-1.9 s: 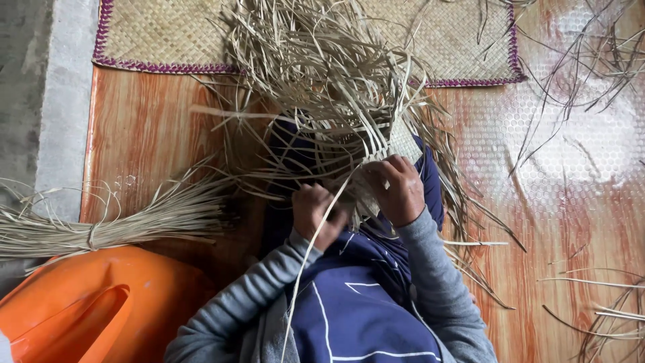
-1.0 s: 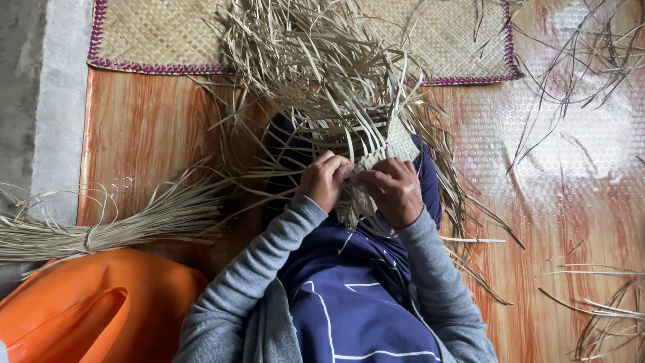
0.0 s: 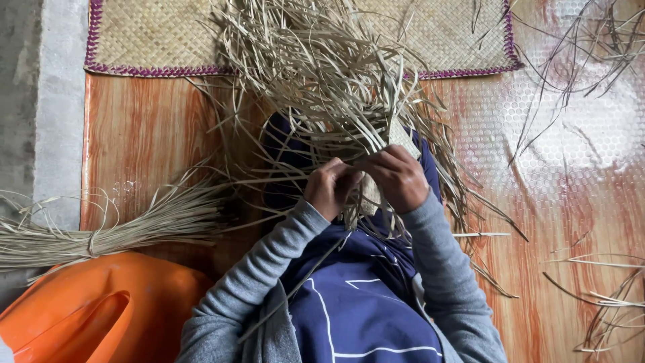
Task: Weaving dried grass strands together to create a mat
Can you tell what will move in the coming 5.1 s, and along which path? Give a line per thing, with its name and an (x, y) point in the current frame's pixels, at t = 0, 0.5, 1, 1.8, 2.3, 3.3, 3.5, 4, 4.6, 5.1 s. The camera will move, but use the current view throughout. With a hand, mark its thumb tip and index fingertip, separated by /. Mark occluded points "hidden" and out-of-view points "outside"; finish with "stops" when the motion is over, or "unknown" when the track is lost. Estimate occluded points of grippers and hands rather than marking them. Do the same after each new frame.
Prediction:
left hand: (358, 176)/(357, 175) (362, 173)/(362, 176) (358, 171)/(355, 176) (351, 168)/(351, 171) (334, 201)/(341, 205) (351, 166)/(343, 166) (350, 167)/(346, 169) (349, 173)/(352, 171) (359, 176)/(359, 174) (360, 175)/(358, 177)
right hand: (362, 167)/(360, 169) (396, 126)/(406, 111) (351, 176)/(358, 168) (339, 324)/(312, 311) (367, 169)/(372, 166) (383, 160)/(387, 158) (378, 160)/(384, 157) (363, 179)/(361, 164) (365, 174)/(362, 172) (394, 143)/(419, 120)

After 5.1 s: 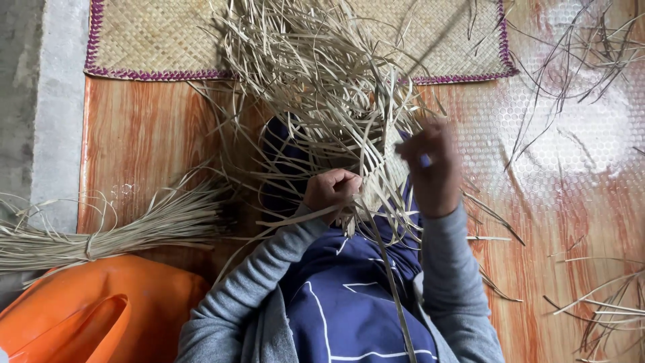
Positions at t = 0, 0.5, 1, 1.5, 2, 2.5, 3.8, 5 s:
left hand: (360, 180)/(358, 181) (358, 176)/(355, 180) (351, 172)/(352, 184) (345, 174)/(352, 182) (347, 181)/(351, 179) (342, 170)/(347, 174) (344, 180)/(345, 177) (337, 184)/(331, 185)
right hand: (394, 149)/(418, 126) (390, 228)/(395, 228) (380, 168)/(394, 163) (371, 176)/(382, 170) (358, 198)/(375, 184) (421, 228)/(423, 214) (358, 170)/(356, 167) (357, 173)/(355, 170)

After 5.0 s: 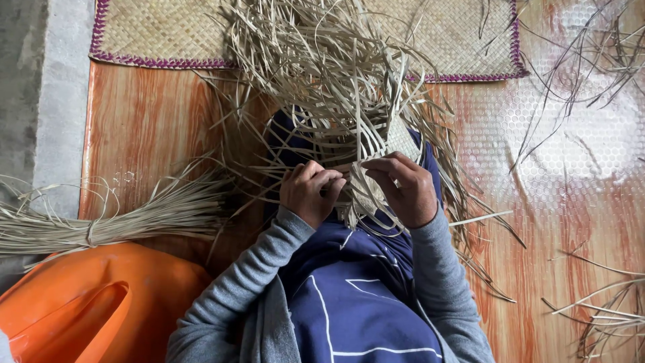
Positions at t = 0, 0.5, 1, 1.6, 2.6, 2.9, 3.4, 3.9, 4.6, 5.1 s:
partly woven grass mat with loose strands: (373, 163) (376, 161) (377, 160) (375, 161) (379, 165) (381, 167) (372, 157) (380, 152) (388, 155) (382, 161)
left hand: (342, 179)/(337, 180) (344, 179)/(338, 181) (349, 183)/(337, 195) (342, 183)/(332, 188) (352, 173)/(350, 176) (356, 177)/(350, 177) (345, 174)/(340, 174) (344, 173)/(342, 178) (351, 157)/(350, 154) (360, 158)/(348, 176)
right hand: (364, 169)/(362, 165) (345, 170)/(344, 167) (342, 172)/(329, 165) (357, 191)/(356, 164) (442, 238)/(451, 216) (399, 236)/(433, 192) (414, 226)/(412, 222) (525, 249)/(558, 271) (371, 210)/(392, 178) (363, 207)/(374, 190)

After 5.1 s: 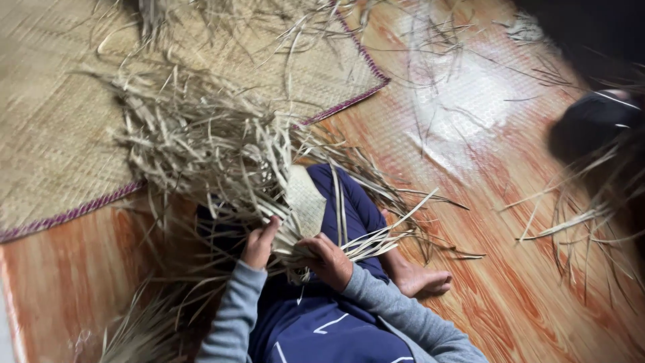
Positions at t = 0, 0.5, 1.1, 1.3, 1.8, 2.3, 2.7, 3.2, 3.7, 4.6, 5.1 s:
partly woven grass mat with loose strands: (295, 212) (292, 219) (293, 219) (293, 219) (298, 219) (284, 221) (282, 221) (289, 220) (285, 228) stops
left hand: (277, 218)/(276, 237) (294, 216)/(288, 220) (291, 220)/(289, 222) (295, 215)/(290, 222) (290, 210)/(273, 237) (270, 247)/(263, 239) (263, 226)/(261, 230) (266, 230)/(267, 234) (264, 239)/(265, 244) (273, 241)/(276, 240) (275, 236)/(280, 233)
right hand: (297, 260)/(297, 241) (297, 231)/(294, 218) (292, 224)/(296, 211) (283, 232)/(287, 229) outside (281, 225)/(270, 207) (283, 230)/(272, 214) (314, 229)/(298, 193) (405, 174)/(411, 177) (298, 222)/(294, 216) (287, 247)/(279, 244)

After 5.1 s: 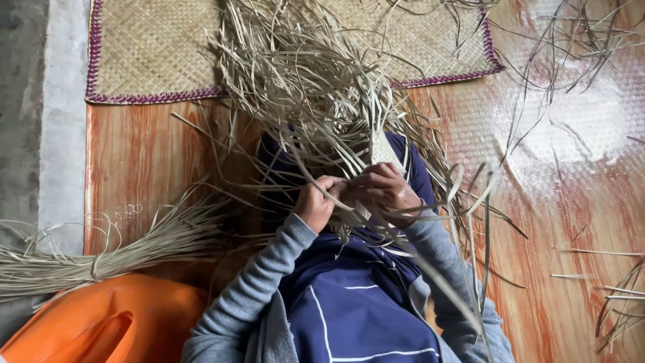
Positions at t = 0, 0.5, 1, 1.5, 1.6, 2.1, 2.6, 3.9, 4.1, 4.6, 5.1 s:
partly woven grass mat with loose strands: (362, 182) (358, 178) (359, 170) (358, 168) (361, 169) (360, 169) (362, 167) (362, 161) (359, 161) (354, 168) (358, 169)
left hand: (341, 185)/(347, 183) (338, 182)/(338, 180) (332, 179)/(337, 179) (330, 176)/(330, 177) (332, 175)/(334, 175) (338, 173)/(339, 170) (338, 169)/(344, 168) (335, 170)/(342, 162) (336, 170)/(340, 162) (345, 168)/(346, 163) (349, 172)/(351, 168)
right hand: (358, 200)/(348, 193) (353, 173)/(351, 170) (355, 170)/(349, 169) (359, 186)/(354, 183) (364, 179)/(355, 179) (350, 165)/(358, 160) (362, 166)/(370, 174) (363, 152)/(367, 153) (362, 159)/(367, 154) (366, 158)/(367, 152) (374, 178)/(378, 174)

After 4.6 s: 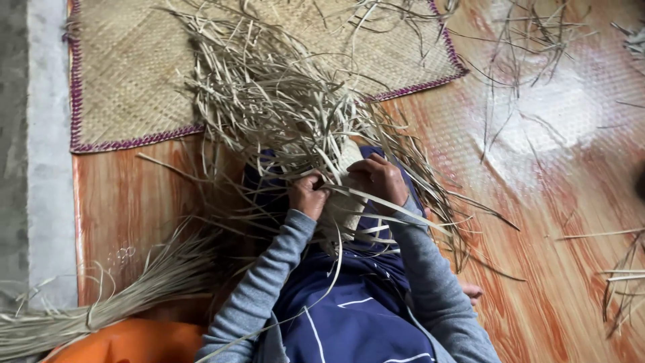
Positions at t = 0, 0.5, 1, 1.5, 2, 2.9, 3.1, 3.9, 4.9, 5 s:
partly woven grass mat with loose strands: (340, 185) (344, 185) (348, 185) (350, 186) (357, 184) (353, 189) (355, 188) (343, 187) stops
left hand: (333, 186)/(333, 180) (336, 188)/(338, 184) (341, 192)/(344, 190) (353, 186)/(346, 190) (352, 181)/(343, 197) (355, 178)/(348, 186) (353, 180)/(351, 182) (307, 224)/(313, 194) (321, 195)/(312, 197) (318, 195)/(311, 197)
right hand: (350, 174)/(349, 168) (360, 192)/(363, 188) (341, 196)/(351, 189) (447, 204)/(443, 198) (482, 201)/(461, 217) (384, 187)/(391, 194) (610, 236)/(617, 210) (342, 220)/(342, 178) (332, 219)/(327, 184) (333, 220)/(327, 186)

